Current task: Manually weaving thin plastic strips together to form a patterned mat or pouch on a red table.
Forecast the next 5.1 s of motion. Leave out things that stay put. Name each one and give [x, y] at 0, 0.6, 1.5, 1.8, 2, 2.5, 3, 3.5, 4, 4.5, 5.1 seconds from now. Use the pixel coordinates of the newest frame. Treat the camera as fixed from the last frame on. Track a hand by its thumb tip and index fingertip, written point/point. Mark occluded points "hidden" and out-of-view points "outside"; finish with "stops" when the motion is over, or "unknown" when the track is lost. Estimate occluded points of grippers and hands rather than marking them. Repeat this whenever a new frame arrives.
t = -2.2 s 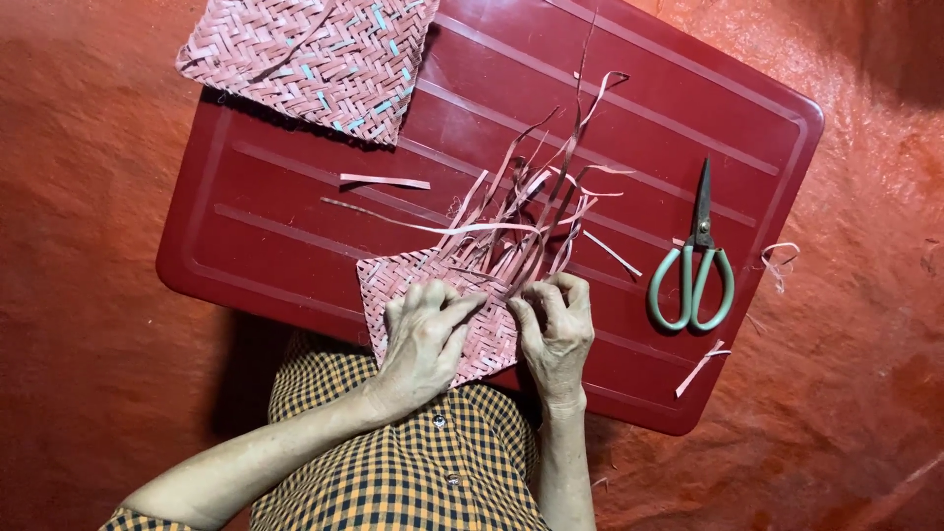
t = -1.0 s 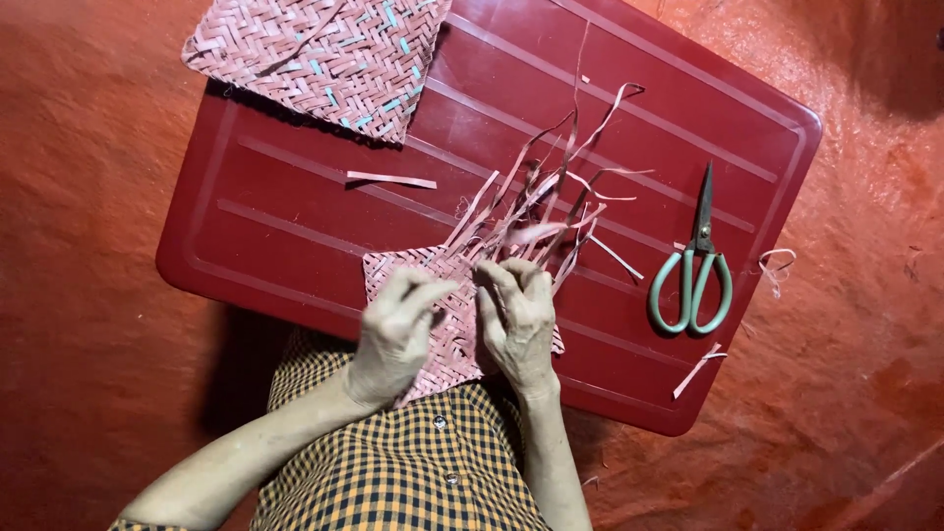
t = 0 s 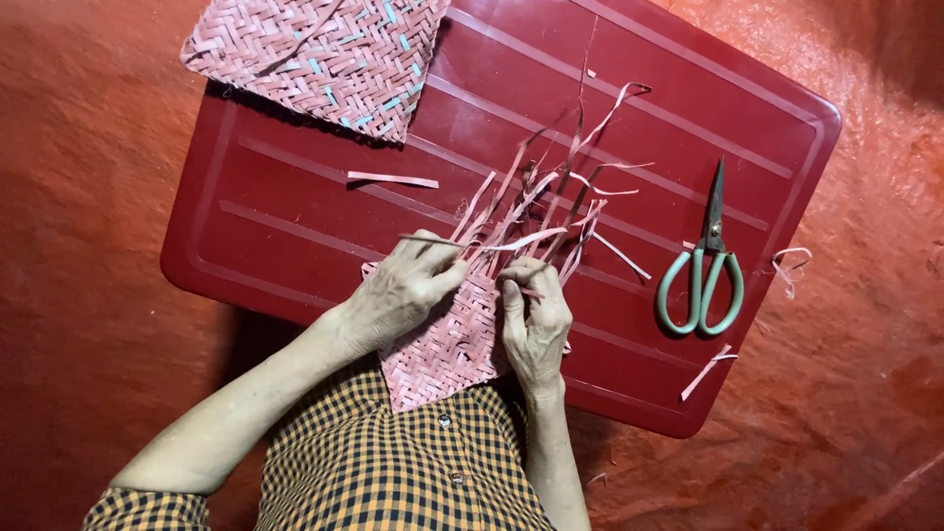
left hand: [450, 272]/[465, 269] [483, 260]/[486, 259] [494, 261]/[499, 258] [491, 260]/[493, 259] [495, 262]/[495, 260] [504, 282]/[504, 282] [462, 246]/[491, 239] [494, 270]/[510, 252] [486, 272]/[507, 248] [475, 279]/[498, 294] [479, 295]/[515, 269]
right hand: [512, 280]/[502, 274] [515, 279]/[508, 265] [514, 269]/[519, 249] [511, 270]/[515, 274] [512, 273]/[505, 272] [500, 275]/[516, 269] [499, 273]/[506, 267] [511, 276]/[509, 275] [508, 276]/[513, 273] [497, 281]/[499, 280] [491, 303]/[523, 285]

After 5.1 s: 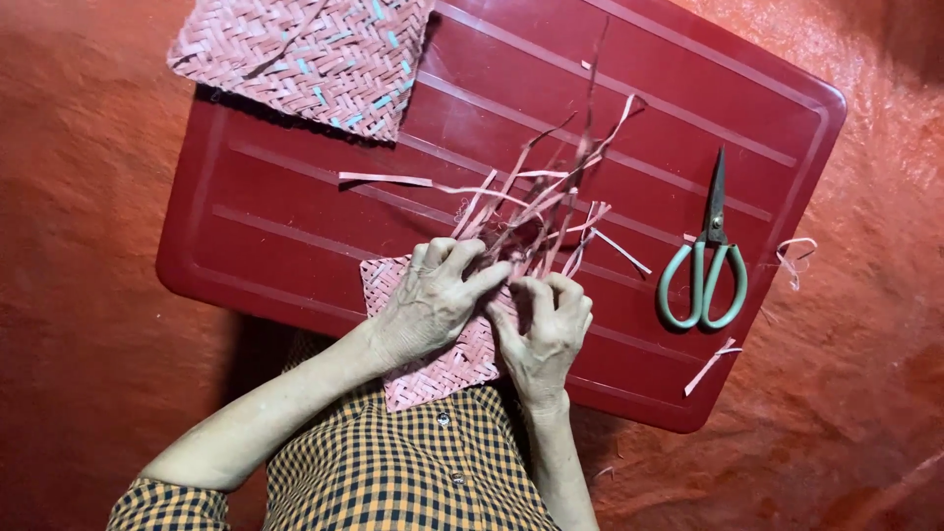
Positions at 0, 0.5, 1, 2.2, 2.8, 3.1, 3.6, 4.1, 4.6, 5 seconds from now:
left hand: [475, 294]/[510, 268] [476, 298]/[496, 279] [460, 283]/[485, 255] [451, 271]/[478, 215] [466, 291]/[459, 296] [466, 284]/[461, 294] [436, 248]/[450, 209] [446, 241]/[449, 234] [440, 238]/[459, 226] [434, 231]/[443, 221]
right hand: [486, 303]/[519, 284] [488, 294]/[512, 280] [550, 292]/[551, 281] [553, 302]/[547, 284] [494, 314]/[523, 270] [494, 310]/[516, 263] [537, 290]/[554, 264] [450, 279]/[448, 257] [497, 259]/[508, 255] [534, 265]/[537, 261]

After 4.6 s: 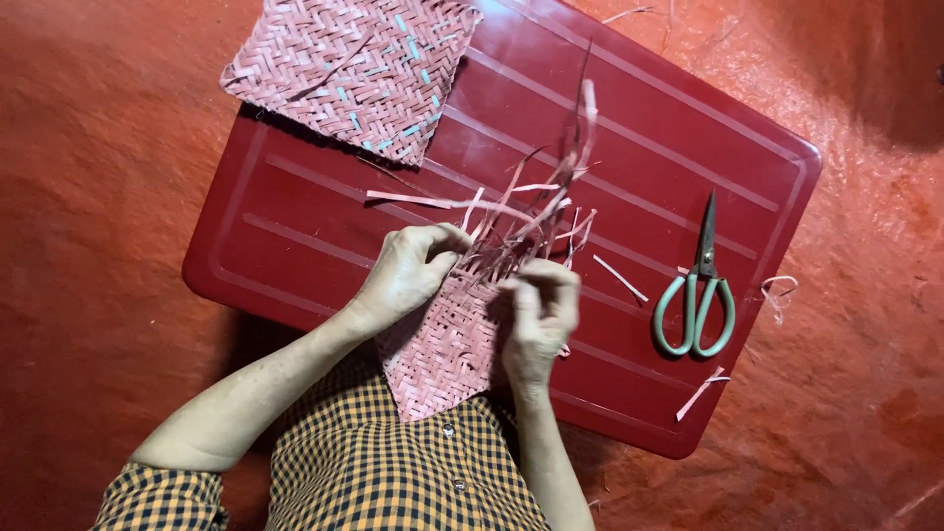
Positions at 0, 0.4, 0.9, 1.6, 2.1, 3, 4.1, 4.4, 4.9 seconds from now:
left hand: [457, 255]/[477, 244] [453, 247]/[463, 239] [484, 265]/[485, 254] [391, 182]/[412, 175] [405, 214]/[426, 204] [451, 259]/[469, 251] [456, 297]/[465, 293] [455, 297]/[463, 295] [465, 280]/[472, 277]
right hand: [513, 276]/[523, 272] [544, 284]/[547, 281] [521, 276]/[513, 262] [494, 264]/[505, 256] [499, 264]/[509, 247] [495, 260]/[506, 256] [474, 273]/[461, 258] [472, 272]/[456, 261] [487, 287]/[486, 292]

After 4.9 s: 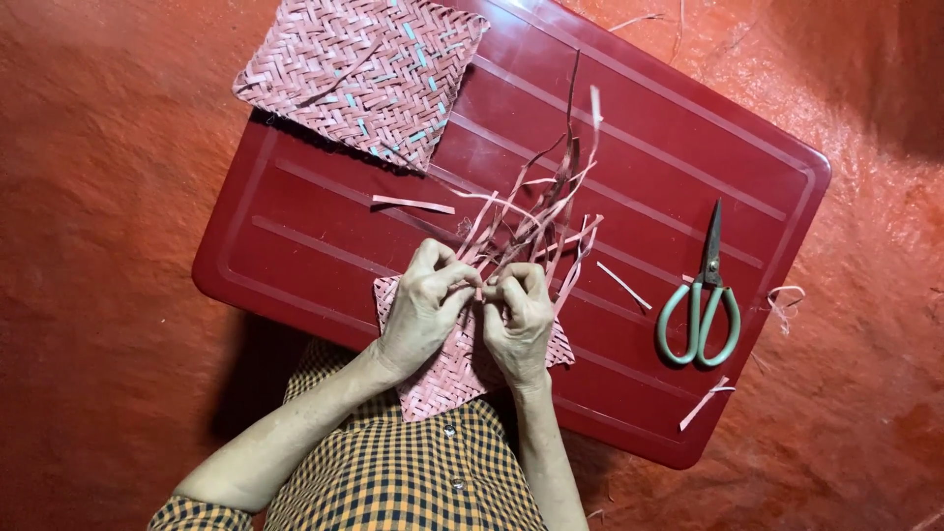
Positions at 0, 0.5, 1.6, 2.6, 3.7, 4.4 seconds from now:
unfinished pink woven pouch with loose strips: [463, 338] [465, 340] [466, 342] [463, 339] [467, 342] [509, 324]
left hand: [471, 288]/[477, 285] [470, 289]/[466, 259] [470, 268]/[479, 259] [440, 258]/[468, 235] [456, 286]/[475, 280] [494, 273]/[528, 193]
right hand: [493, 295]/[492, 300] [487, 295]/[479, 268] [485, 281]/[488, 283] [480, 293]/[480, 284] [567, 318]/[576, 305] [611, 295]/[618, 266]

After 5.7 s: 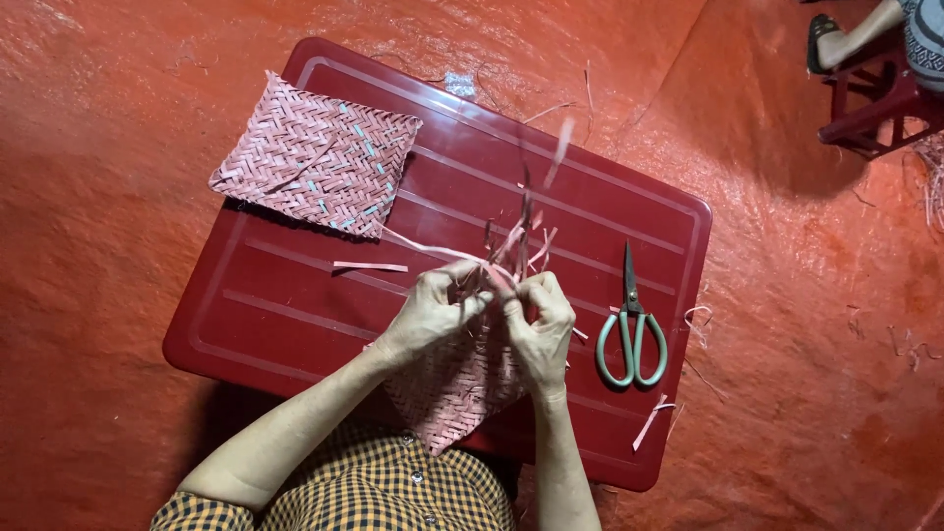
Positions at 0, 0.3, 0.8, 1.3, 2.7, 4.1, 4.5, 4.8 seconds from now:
unfinished pink woven pouch with loose strips: [462, 369] [460, 370] [463, 372] [466, 371] [449, 356] [441, 368] stops
left hand: [497, 298]/[505, 286] [518, 321]/[517, 296] [526, 324]/[514, 322] [501, 315]/[490, 314] [444, 293]/[448, 289] [429, 322]/[437, 305] [425, 316]/[429, 308] [425, 315]/[432, 307]
right hand: [503, 288]/[510, 306] [507, 284]/[511, 305] [536, 281]/[529, 289] [573, 299]/[601, 259] [504, 306]/[540, 274] [459, 334]/[469, 315] [462, 311]/[469, 301] [429, 310]/[431, 315]

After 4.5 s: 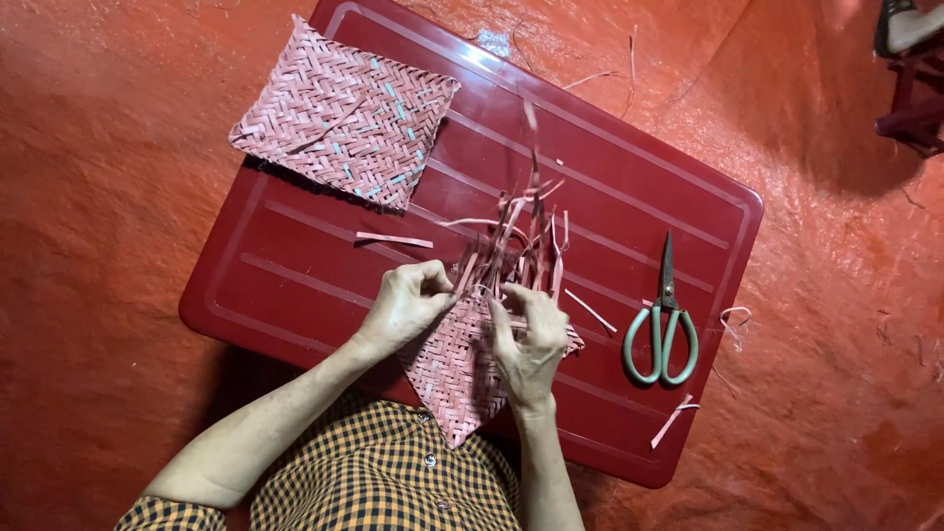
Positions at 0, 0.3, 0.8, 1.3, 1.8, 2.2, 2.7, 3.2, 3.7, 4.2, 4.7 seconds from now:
unfinished pink woven pouch with loose strips: [469, 358] [472, 358] [480, 359] [477, 359] [477, 360] [478, 361] [480, 362] [477, 362] [479, 367] [487, 377] [485, 369]
left hand: [451, 299]/[455, 291] [452, 299]/[460, 292] [453, 296]/[456, 293] [453, 302]/[457, 298] [443, 309]/[446, 312] [450, 310]/[450, 314] [461, 312]/[462, 283] [454, 308]/[469, 304] [466, 309]/[479, 301] [461, 324]/[471, 320] [465, 312]/[463, 313]
right hand: [492, 300]/[501, 290] [458, 296]/[460, 302] [467, 311]/[462, 309] [472, 313]/[468, 312] [469, 318]/[467, 319] [472, 325]/[468, 314] [495, 303]/[496, 275] [476, 307]/[472, 306] [482, 330]/[482, 324] [502, 317]/[500, 314] [500, 319]/[489, 318]

